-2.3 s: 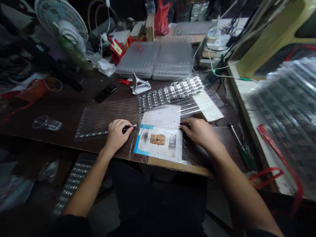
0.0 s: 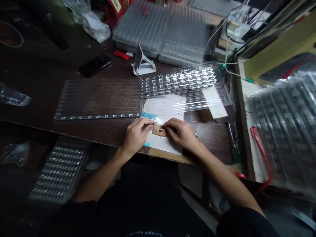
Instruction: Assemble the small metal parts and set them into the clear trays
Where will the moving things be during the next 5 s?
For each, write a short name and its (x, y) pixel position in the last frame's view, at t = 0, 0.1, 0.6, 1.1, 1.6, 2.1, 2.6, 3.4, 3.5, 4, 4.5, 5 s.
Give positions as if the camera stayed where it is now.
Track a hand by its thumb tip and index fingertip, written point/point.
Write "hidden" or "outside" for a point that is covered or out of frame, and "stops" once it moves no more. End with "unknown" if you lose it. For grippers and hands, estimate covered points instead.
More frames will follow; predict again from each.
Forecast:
small shiny metal piece: (153, 124) (155, 125) (155, 124) (161, 125) (166, 131) (148, 113) (132, 111) (126, 111) (125, 111) (121, 112) stops
small shiny metal piece: hidden hidden hidden hidden hidden hidden hidden (144, 95) (146, 94) (160, 123) (160, 130) (153, 127)
left hand: (153, 125)/(156, 125) (152, 127)/(154, 125) (156, 125)/(156, 121) (161, 126)/(162, 125) (166, 130)/(166, 132) (147, 113)/(147, 112) (131, 109)/(132, 110) (147, 96)/(146, 96) (147, 95)/(146, 96) (160, 123)/(162, 122) (161, 131)/(162, 131) (154, 128)/(155, 126)
right hand: (168, 127)/(163, 128) (165, 130)/(160, 130) (169, 132)/(163, 126) (196, 116)/(190, 115) (187, 139)/(186, 133) (189, 132)/(187, 134) (170, 127)/(165, 128) (163, 134)/(159, 134) (164, 134)/(159, 133) (188, 135)/(186, 136) (183, 125)/(174, 124) (165, 132)/(159, 131)

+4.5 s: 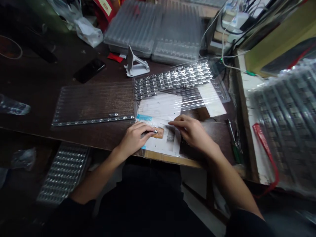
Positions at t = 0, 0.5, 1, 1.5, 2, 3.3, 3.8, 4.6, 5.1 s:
small shiny metal piece: (153, 132) (147, 129) (147, 125) (159, 131) (154, 133) (186, 128) (153, 132) (124, 114) (119, 115)
left hand: (154, 133)/(155, 133) (147, 130)/(148, 128) (148, 126)/(148, 124) (161, 133)/(161, 132) (155, 132)/(154, 137) (186, 131)/(194, 123) (155, 136)/(161, 123) (124, 112)/(125, 113) (135, 104)/(136, 100)
right hand: (177, 126)/(167, 125) (159, 133)/(152, 133) (158, 136)/(152, 133) (186, 132)/(186, 133) (178, 126)/(174, 128) (211, 108)/(206, 106) (162, 131)/(157, 132) (158, 136)/(149, 133) (187, 138)/(185, 138)

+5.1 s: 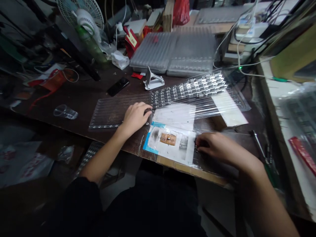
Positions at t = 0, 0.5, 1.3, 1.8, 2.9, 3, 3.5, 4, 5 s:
small shiny metal piece: (150, 109) (158, 117) (164, 138) (164, 139) (172, 137) (171, 138) (171, 138) (138, 116) hidden
left hand: (149, 112)/(151, 109) (157, 116)/(159, 115) (164, 138)/(166, 138) (164, 136)/(165, 138) (173, 139)/(173, 138) (173, 139)/(172, 139) (171, 138)/(172, 139) (138, 117)/(139, 116) (152, 108)/(152, 106)
right hand: (201, 147)/(199, 147) (196, 138)/(194, 141) (182, 139)/(179, 139) (176, 138)/(171, 138) (192, 148)/(191, 146) (193, 150)/(194, 145) (197, 146)/(195, 148) (170, 138)/(166, 139) (168, 144)/(165, 142)

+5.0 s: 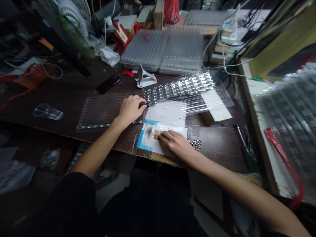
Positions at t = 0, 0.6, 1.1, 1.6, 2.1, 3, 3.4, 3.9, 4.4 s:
small shiny metal piece: (145, 104) (156, 125) (160, 134) (158, 135) (158, 136) (166, 134) (165, 134) (164, 134) (135, 118)
left hand: (145, 106)/(145, 104) (156, 126)/(159, 124) (160, 135)/(161, 134) (158, 135)/(160, 135) (159, 136)/(162, 136) (168, 136)/(167, 135) (167, 135)/(166, 134) (167, 135)/(167, 135) (136, 118)/(137, 114)
right hand: (162, 140)/(159, 138) (191, 147)/(190, 146) (191, 151)/(189, 153) (186, 146)/(184, 148) (170, 133)/(166, 133) (190, 142)/(190, 139) (191, 142)/(189, 144) (178, 130)/(176, 130) (163, 135)/(159, 135)

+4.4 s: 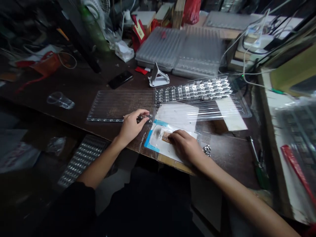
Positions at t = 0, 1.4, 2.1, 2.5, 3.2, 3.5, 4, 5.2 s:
small shiny metal piece: hidden (162, 102) (168, 135) (167, 137) (162, 134) (173, 134) (176, 138) (148, 116)
left hand: (148, 117)/(149, 113) (163, 105)/(163, 103) (169, 135)/(169, 134) (169, 139)/(170, 137) (163, 135)/(163, 133) (174, 136)/(173, 134) (176, 138)/(174, 139) (148, 115)/(147, 116)
right hand: (172, 138)/(168, 137) (205, 147)/(198, 146) (187, 140)/(184, 138) (184, 135)/(179, 134) (171, 141)/(166, 138) (188, 139)/(185, 137) (204, 149)/(200, 149) (172, 142)/(166, 138)

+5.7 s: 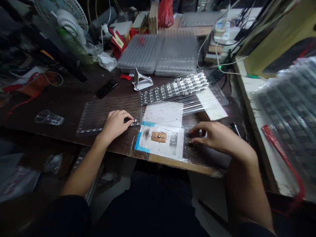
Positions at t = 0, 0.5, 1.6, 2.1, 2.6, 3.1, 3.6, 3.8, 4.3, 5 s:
small shiny metal piece: hidden (179, 98) (154, 125) (155, 136) (157, 137) (151, 134) (162, 136) (162, 136) (162, 135) (137, 118)
left hand: (133, 120)/(133, 121) (180, 100)/(181, 98) (154, 124)/(160, 124) (156, 137)/(156, 136) (157, 138)/(159, 136) (152, 136)/(153, 134) (164, 136)/(163, 135) (163, 136)/(163, 136) (163, 136)/(164, 136) (138, 118)/(139, 118)
right hand: (192, 138)/(191, 135) (194, 144)/(191, 146) (173, 131)/(169, 132) (165, 134)/(161, 135) (165, 135)/(160, 136) (160, 141)/(156, 139) (184, 149)/(182, 143) (185, 145)/(183, 146) (175, 133)/(170, 134) (161, 139)/(155, 136)

